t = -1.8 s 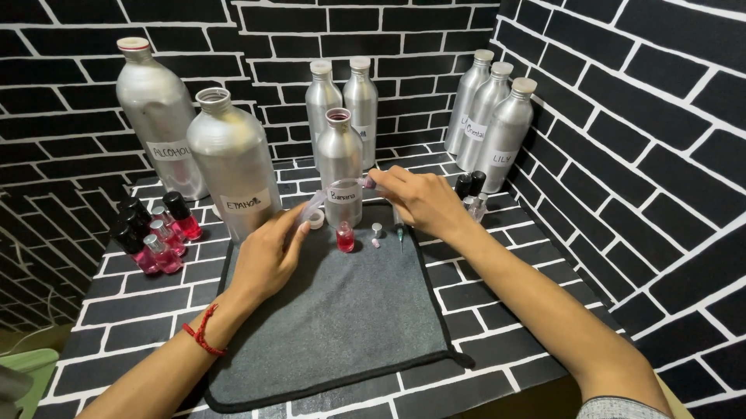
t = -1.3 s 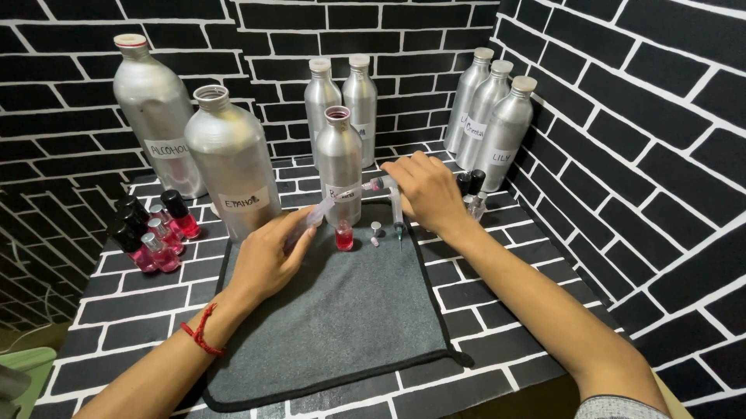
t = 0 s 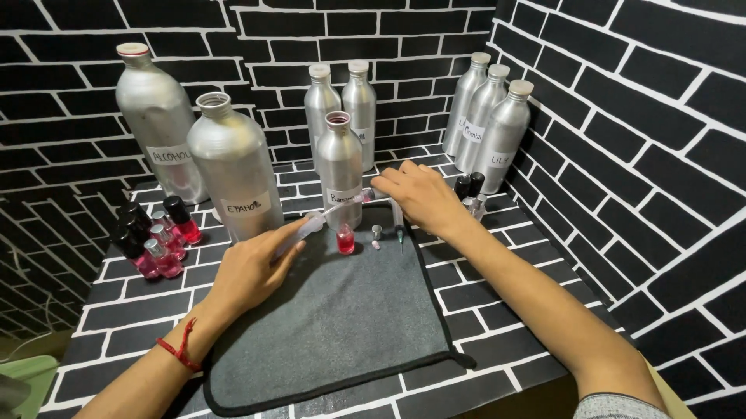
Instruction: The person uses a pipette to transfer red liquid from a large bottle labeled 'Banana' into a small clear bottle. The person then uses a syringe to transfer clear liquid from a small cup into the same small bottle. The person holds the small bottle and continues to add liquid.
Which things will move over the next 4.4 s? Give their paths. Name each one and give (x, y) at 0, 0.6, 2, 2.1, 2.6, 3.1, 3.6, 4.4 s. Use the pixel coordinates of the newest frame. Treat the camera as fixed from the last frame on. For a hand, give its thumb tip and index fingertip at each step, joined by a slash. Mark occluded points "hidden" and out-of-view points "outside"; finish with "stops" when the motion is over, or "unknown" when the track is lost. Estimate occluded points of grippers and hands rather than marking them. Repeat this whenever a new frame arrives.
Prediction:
clear plastic syringe: (298, 235) (298, 236) (298, 237) (296, 237) (305, 241) (311, 251) (322, 251) (326, 249)
syringe with pink needle hub: (382, 193) (382, 190) (378, 180) (379, 187) (391, 163) (386, 140) (394, 136) (397, 150)
left hand: (298, 250)/(306, 224) (296, 250)/(305, 226) (297, 250)/(300, 234) (298, 248)/(300, 232) (308, 250)/(309, 232) (315, 248)/(329, 241) (330, 244)/(345, 243) (330, 243)/(347, 240)
right hand: (397, 186)/(382, 185) (393, 188)/(374, 179) (398, 181)/(381, 159) (397, 190)/(385, 170) (397, 154)/(392, 145) (394, 116)/(390, 122) (413, 110)/(391, 122) (429, 130)/(426, 120)

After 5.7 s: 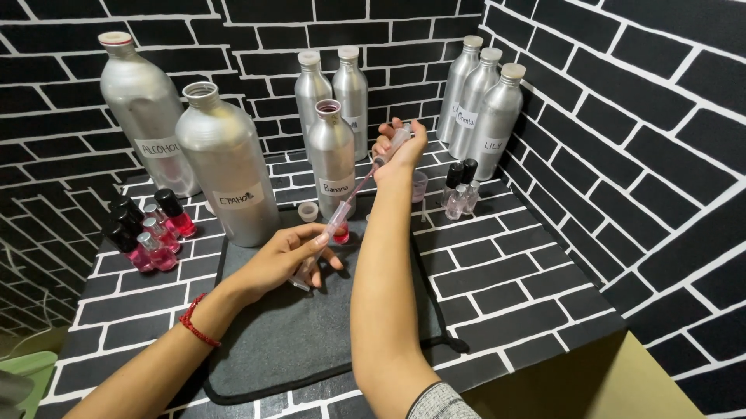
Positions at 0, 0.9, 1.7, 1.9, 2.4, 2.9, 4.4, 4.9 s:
right hand: (412, 118)/(396, 119) (410, 110)/(410, 111) (403, 117)/(390, 114) (397, 120)/(385, 120) (407, 121)/(390, 121) (412, 125)/(395, 125) (413, 125)/(396, 121) (407, 120)/(404, 123)

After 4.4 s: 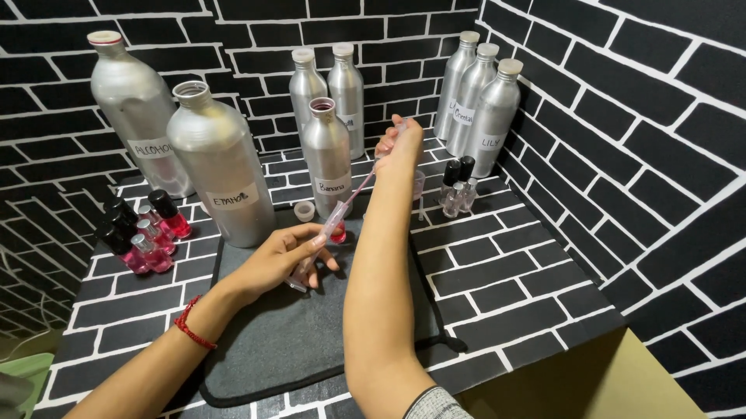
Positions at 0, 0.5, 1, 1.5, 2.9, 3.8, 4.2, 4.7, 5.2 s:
right hand: (409, 122)/(393, 119) (403, 117)/(401, 121) (404, 115)/(412, 118) (403, 123)/(406, 115) (403, 122)/(403, 115) (403, 116)/(404, 107) (412, 106)/(412, 110) (426, 102)/(388, 113) (400, 111)/(387, 116)

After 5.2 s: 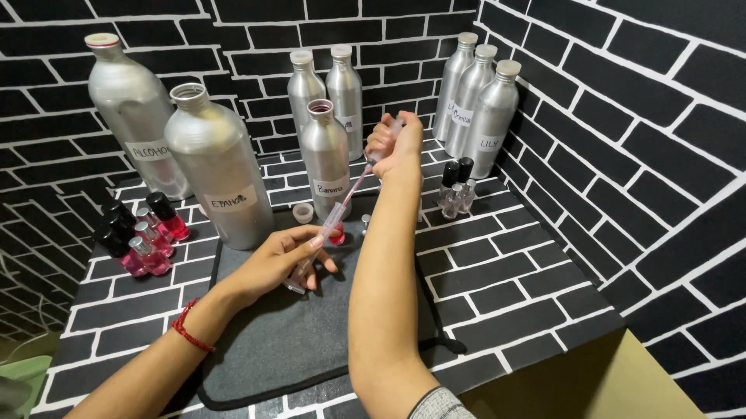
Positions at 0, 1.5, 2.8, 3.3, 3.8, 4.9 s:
right hand: (399, 112)/(386, 117) (411, 114)/(392, 117) (401, 121)/(399, 112) (407, 119)/(401, 113) (399, 122)/(399, 112) (394, 116)/(390, 105)

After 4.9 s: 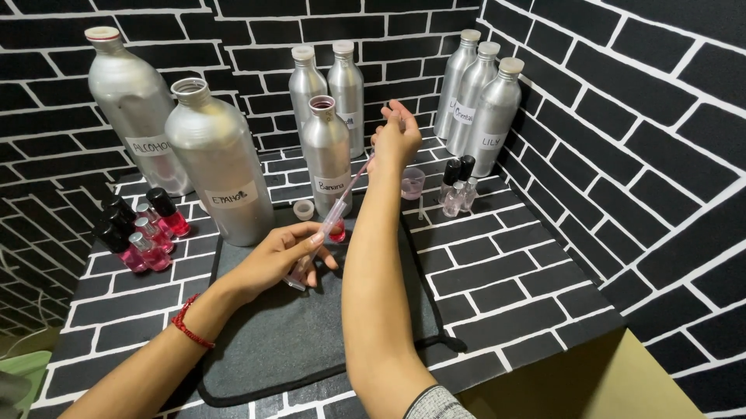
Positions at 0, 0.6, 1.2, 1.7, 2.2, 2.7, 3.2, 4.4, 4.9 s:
right hand: (396, 113)/(391, 103) (398, 113)/(402, 110) (393, 115)/(390, 106) (391, 112)/(394, 101) (399, 115)/(399, 106) (391, 116)/(392, 102) (402, 115)/(404, 107) (394, 115)/(398, 108) (402, 118)/(386, 121)

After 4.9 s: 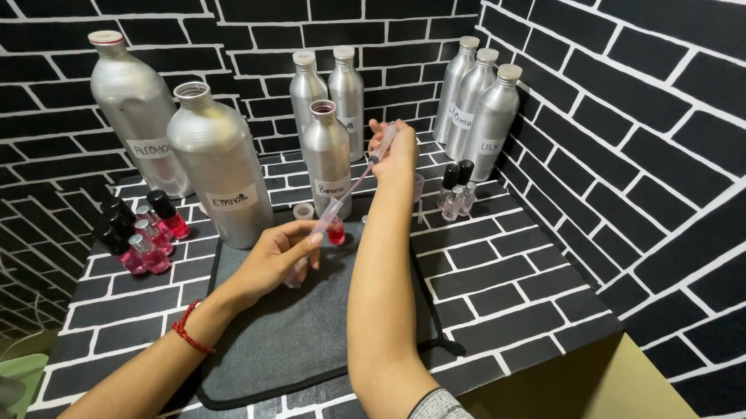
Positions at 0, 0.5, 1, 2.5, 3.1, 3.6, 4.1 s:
clear plastic syringe: (315, 239) (312, 236) (312, 237) (312, 236) (311, 227) (309, 219) (308, 220)
syringe with pink needle hub: (386, 141) (388, 142) (393, 140) (399, 138) stops
left hand: (320, 235)/(330, 226) (310, 225)/(322, 226) (311, 224)/(322, 227) (312, 224)/(323, 227) (316, 230)/(313, 218) (307, 228)/(307, 214) (309, 231)/(307, 215)
right hand: (401, 123)/(385, 126) (404, 123)/(387, 120) (427, 120)/(394, 119) (417, 118)/(401, 111) (446, 118)/(407, 112) (427, 126)/(411, 119) (434, 123)/(412, 115)

